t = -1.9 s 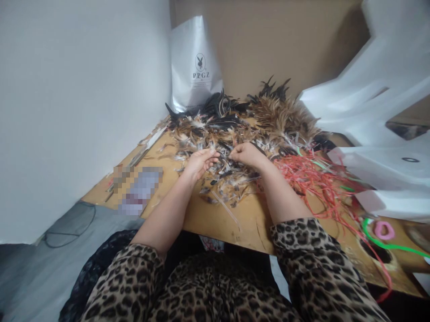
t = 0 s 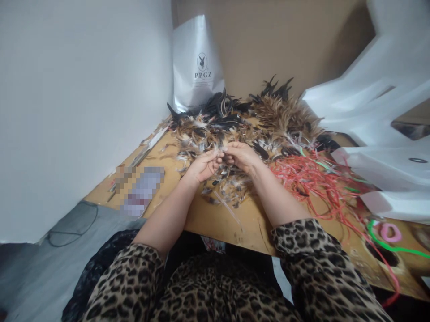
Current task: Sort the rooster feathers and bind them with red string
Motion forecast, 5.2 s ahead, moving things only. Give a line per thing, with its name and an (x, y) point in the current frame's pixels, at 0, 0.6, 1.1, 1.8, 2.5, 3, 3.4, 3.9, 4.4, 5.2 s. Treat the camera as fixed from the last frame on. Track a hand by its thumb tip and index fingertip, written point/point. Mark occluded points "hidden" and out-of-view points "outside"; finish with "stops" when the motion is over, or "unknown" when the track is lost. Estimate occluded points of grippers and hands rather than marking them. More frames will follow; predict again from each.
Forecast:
small bunch of brown and white rooster feathers: (218, 146) (219, 148) (221, 148) (219, 146) (214, 144) (203, 141) (204, 141) (207, 143) (210, 143) (211, 144)
left hand: (219, 153)/(220, 152) (224, 155)/(223, 156) (225, 156)/(225, 158) (225, 156)/(224, 158) (217, 151)/(217, 150) (207, 144)/(206, 145) (208, 145)/(207, 146) (211, 147)/(211, 148) (213, 149)/(213, 149) (214, 149)/(215, 149)
right hand: (222, 149)/(226, 151) (221, 150)/(225, 152) (229, 142)/(235, 145) (221, 150)/(223, 151) (218, 156)/(219, 149) (219, 162)/(219, 162) (219, 160)/(220, 163) (221, 164)/(221, 165) (219, 164)/(218, 164) (226, 154)/(224, 155)

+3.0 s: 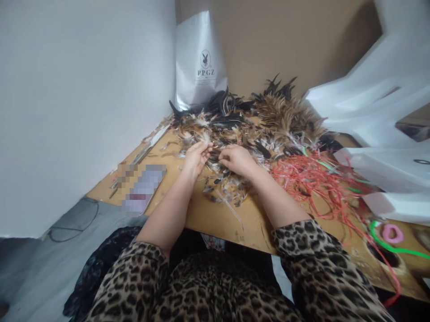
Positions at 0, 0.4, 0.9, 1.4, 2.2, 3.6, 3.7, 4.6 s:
small bunch of brown and white rooster feathers: (206, 140) (206, 139) (210, 141) (213, 141) (214, 142) (214, 142) (216, 142) (205, 139)
left hand: (210, 143)/(209, 143) (210, 143)/(210, 144) (214, 146)/(214, 147) (215, 147)/(215, 148) (217, 148)/(217, 148) (216, 147)/(217, 147) (219, 148)/(219, 148) (209, 141)/(209, 143)
right hand: (222, 160)/(221, 161) (222, 159)/(222, 162) (223, 162)/(223, 164) (221, 162)/(221, 163) (229, 153)/(226, 153) (224, 144)/(228, 148) (226, 145)/(230, 149) (220, 164)/(219, 165)

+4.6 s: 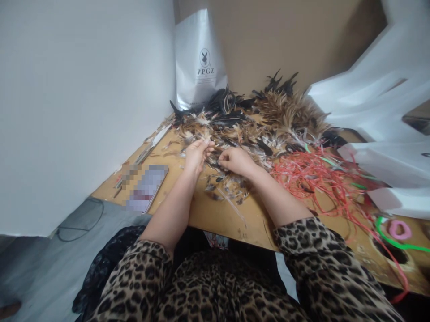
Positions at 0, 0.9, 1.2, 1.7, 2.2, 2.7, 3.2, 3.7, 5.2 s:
small bunch of brown and white rooster feathers: (206, 138) (214, 138) (218, 144) (217, 144) (219, 144) (207, 138) (210, 138) (214, 141) (217, 143)
left hand: (210, 139)/(210, 142) (222, 146)/(222, 148) (226, 151)/(224, 154) (222, 151)/(223, 151) (226, 152)/(225, 153) (211, 142)/(210, 144) (213, 143)/(213, 146) (218, 147)/(217, 148) (222, 150)/(221, 151)
right hand: (221, 162)/(221, 163) (230, 158)/(229, 159) (229, 154)/(230, 157) (223, 149)/(225, 149) (223, 147)/(226, 150) (229, 154)/(230, 156) (231, 156)/(230, 158) (228, 148)/(230, 149) (225, 148)/(230, 141)

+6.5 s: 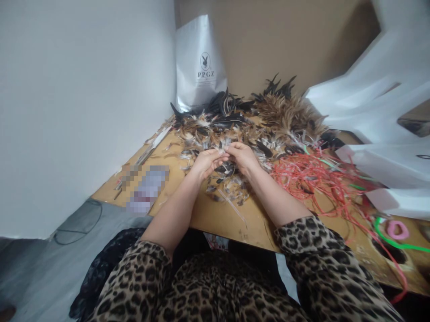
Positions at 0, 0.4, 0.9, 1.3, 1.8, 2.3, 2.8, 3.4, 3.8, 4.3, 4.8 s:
small bunch of brown and white rooster feathers: (220, 145) (220, 145) (219, 145) (221, 146) (211, 141) (217, 143) (219, 144) (219, 145) (214, 141) (215, 141) (219, 146)
left hand: (225, 152)/(226, 152) (225, 151)/(224, 153) (225, 152)/(224, 155) (227, 153)/(226, 156) (215, 144)/(215, 146) (221, 148)/(222, 148) (221, 151)/(222, 149) (227, 152)/(227, 155) (218, 146)/(218, 148) (219, 146)/(219, 148) (223, 151)/(223, 152)
right hand: (223, 146)/(229, 149) (224, 146)/(226, 148) (223, 147)/(226, 150) (222, 148)/(227, 152) (224, 166)/(226, 167) (228, 144)/(230, 147) (226, 148)/(224, 146) (224, 148)/(227, 149) (226, 157)/(226, 158) (228, 148)/(232, 149) (224, 149)/(229, 150)

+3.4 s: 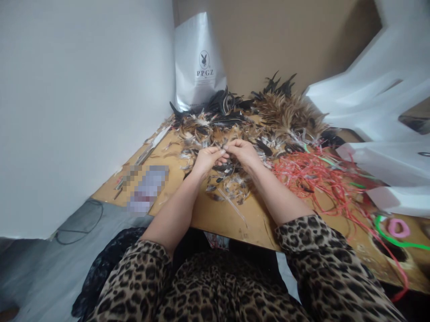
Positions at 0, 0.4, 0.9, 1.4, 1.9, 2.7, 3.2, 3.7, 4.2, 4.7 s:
left hand: (227, 151)/(227, 154) (218, 145)/(218, 147) (219, 145)/(219, 147) (223, 150)/(223, 151) (223, 151)/(222, 152) (225, 153)/(225, 153) (225, 153)/(225, 154) (224, 153)/(224, 153) (225, 152)/(224, 154) (226, 150)/(225, 152)
right hand: (223, 147)/(227, 148) (226, 156)/(225, 157) (228, 147)/(231, 148) (224, 148)/(229, 149) (224, 151)/(227, 151) (225, 148)/(227, 148) stops

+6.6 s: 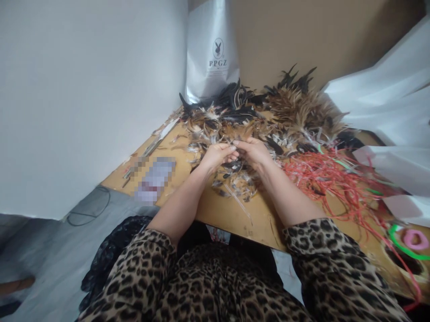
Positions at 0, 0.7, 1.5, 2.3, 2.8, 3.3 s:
small bunch of brown and white rooster feathers: (229, 140) (220, 136) (222, 138) (229, 139) stops
left hand: (238, 147)/(237, 152) (223, 137)/(223, 139) (225, 140)/(226, 141) (232, 144)/(232, 146) stops

